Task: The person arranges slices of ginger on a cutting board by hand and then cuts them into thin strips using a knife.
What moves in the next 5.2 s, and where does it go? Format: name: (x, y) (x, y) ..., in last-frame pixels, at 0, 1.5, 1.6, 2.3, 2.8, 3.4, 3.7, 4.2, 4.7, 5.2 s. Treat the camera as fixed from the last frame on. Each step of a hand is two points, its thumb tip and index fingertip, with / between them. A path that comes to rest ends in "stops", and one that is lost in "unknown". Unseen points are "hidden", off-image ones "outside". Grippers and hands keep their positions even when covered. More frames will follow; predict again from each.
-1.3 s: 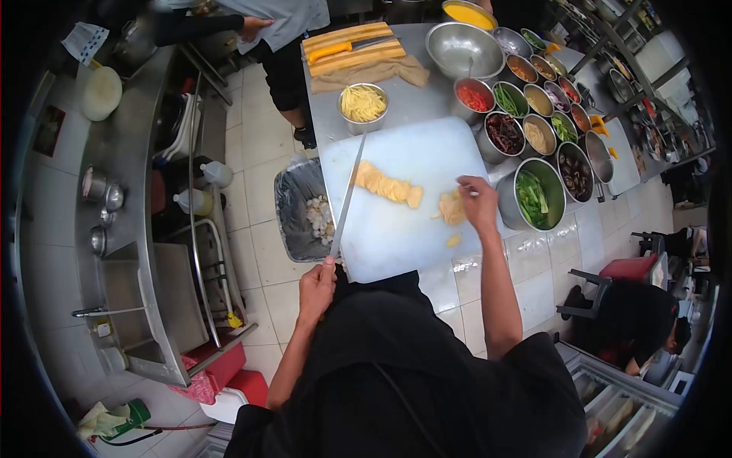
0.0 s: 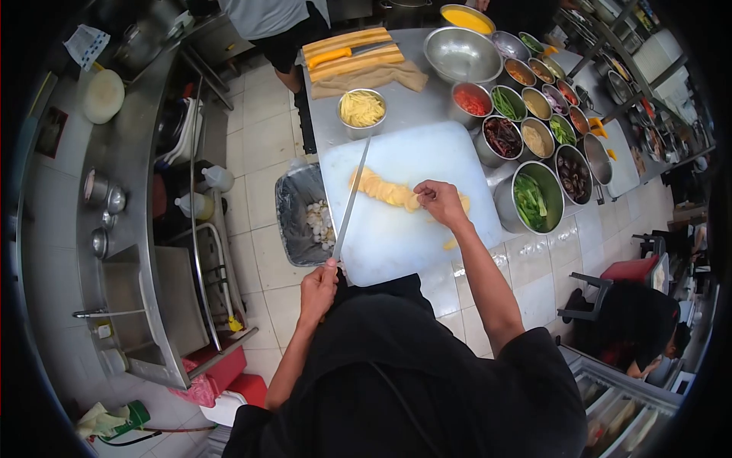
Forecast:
right hand: (418, 196)/(415, 190) (462, 222)/(469, 221) (466, 217)/(471, 217) (417, 199)/(421, 190) (471, 218)/(474, 210) (457, 223)/(469, 217) (457, 222)/(467, 219) (421, 205)/(427, 195) (469, 188)/(467, 179) (463, 206)/(468, 192)

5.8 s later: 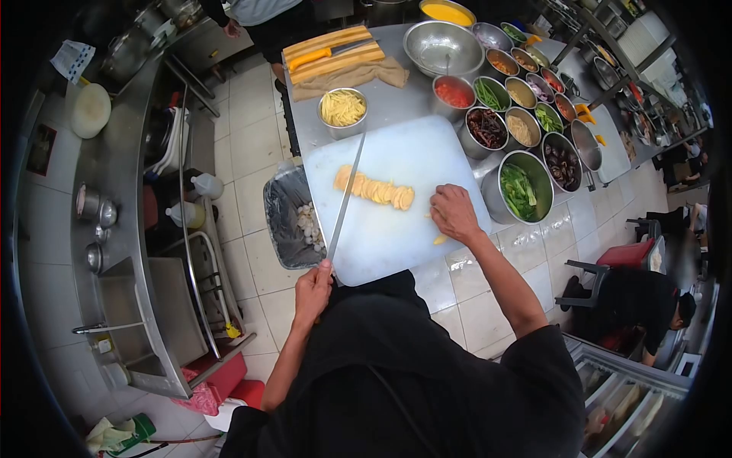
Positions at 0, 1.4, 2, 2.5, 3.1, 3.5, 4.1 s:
long kitchen knife: (344, 202) (336, 207) (345, 202) (345, 199) (337, 204) (331, 208) hidden
small pile of ginger slices: (436, 211) (469, 209) stops
thin ginger slice: hidden hidden (480, 236) (476, 236) (437, 209) (412, 201) hidden
right hand: (433, 209)/(434, 201) (413, 193)/(409, 188) (480, 232)/(489, 231) (475, 235)/(484, 234) (439, 209)/(438, 209) (414, 198)/(418, 199) (409, 196)/(414, 191)

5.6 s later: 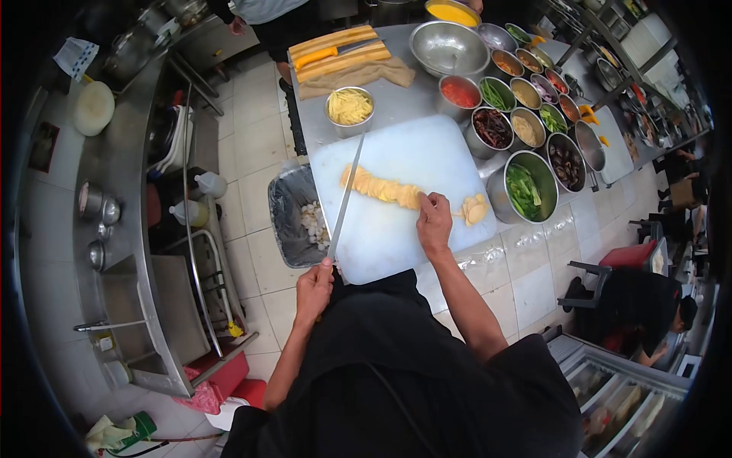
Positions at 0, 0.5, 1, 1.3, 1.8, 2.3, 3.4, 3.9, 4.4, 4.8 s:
thin ginger slice: hidden hidden hidden hidden hidden hidden (441, 208) (427, 198) hidden hidden
right hand: (426, 205)/(421, 191) (430, 211)/(419, 195) (436, 214)/(420, 190) (442, 215)/(436, 194) (423, 205)/(421, 195) (477, 212)/(487, 200) (446, 197)/(451, 192) (425, 194)/(429, 186) (479, 214)/(490, 208) (472, 216)/(486, 208)

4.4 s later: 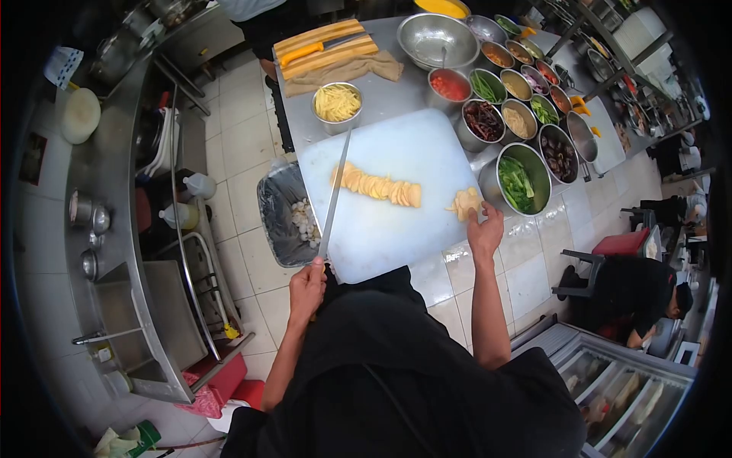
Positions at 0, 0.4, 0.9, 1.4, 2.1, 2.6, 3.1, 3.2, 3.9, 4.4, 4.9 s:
thin ginger slice: hidden hidden (436, 203) (423, 200) (421, 204) (420, 199) hidden hidden hidden hidden hidden
right hand: (472, 208)/(483, 201) (464, 210)/(479, 201) (444, 196)/(449, 186) (425, 195)/(432, 184) (432, 203)/(420, 188) (421, 198)/(423, 178) (446, 192)/(449, 176) (475, 200)/(476, 188) (474, 202)/(479, 198) (425, 197)/(429, 191) (448, 189)/(447, 178)

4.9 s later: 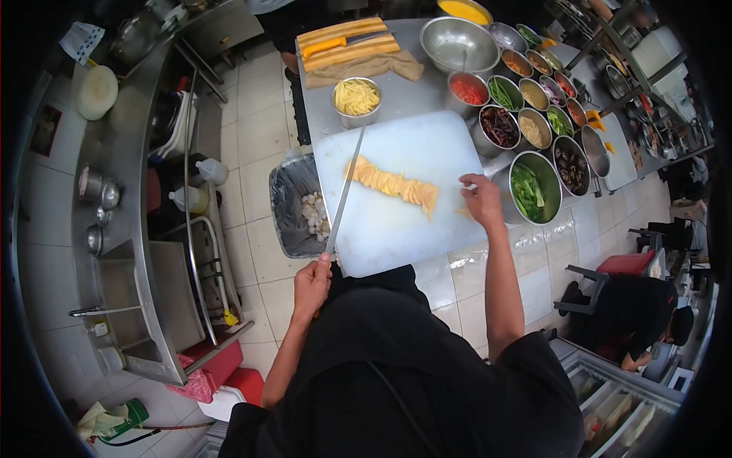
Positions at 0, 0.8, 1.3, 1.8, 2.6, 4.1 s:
right hand: (460, 192)/(460, 180) (470, 205)/(475, 193) (436, 194)/(441, 184) (432, 203)/(437, 188) (431, 201)/(438, 192) (480, 210)/(488, 203)

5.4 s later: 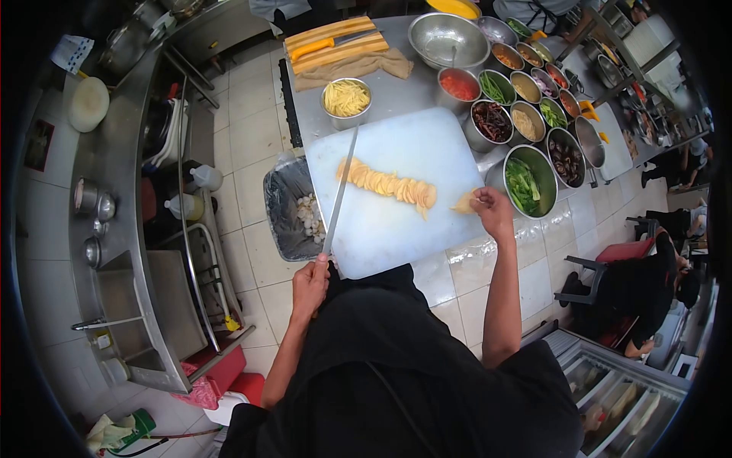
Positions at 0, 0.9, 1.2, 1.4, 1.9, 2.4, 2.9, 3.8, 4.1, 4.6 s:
small pile of ginger slices: (464, 203) (464, 203) (464, 203) (464, 203) (464, 203) (464, 203) (464, 203) (464, 203) (461, 205) (449, 200)
right hand: (470, 200)/(472, 193) (486, 197)/(485, 187) (478, 200)/(482, 183) (476, 199)/(480, 184) (476, 200)/(478, 183) (443, 197)/(448, 191) (471, 194)/(471, 182) (464, 204)/(467, 193) (462, 203)/(468, 193) (444, 201)/(450, 189)

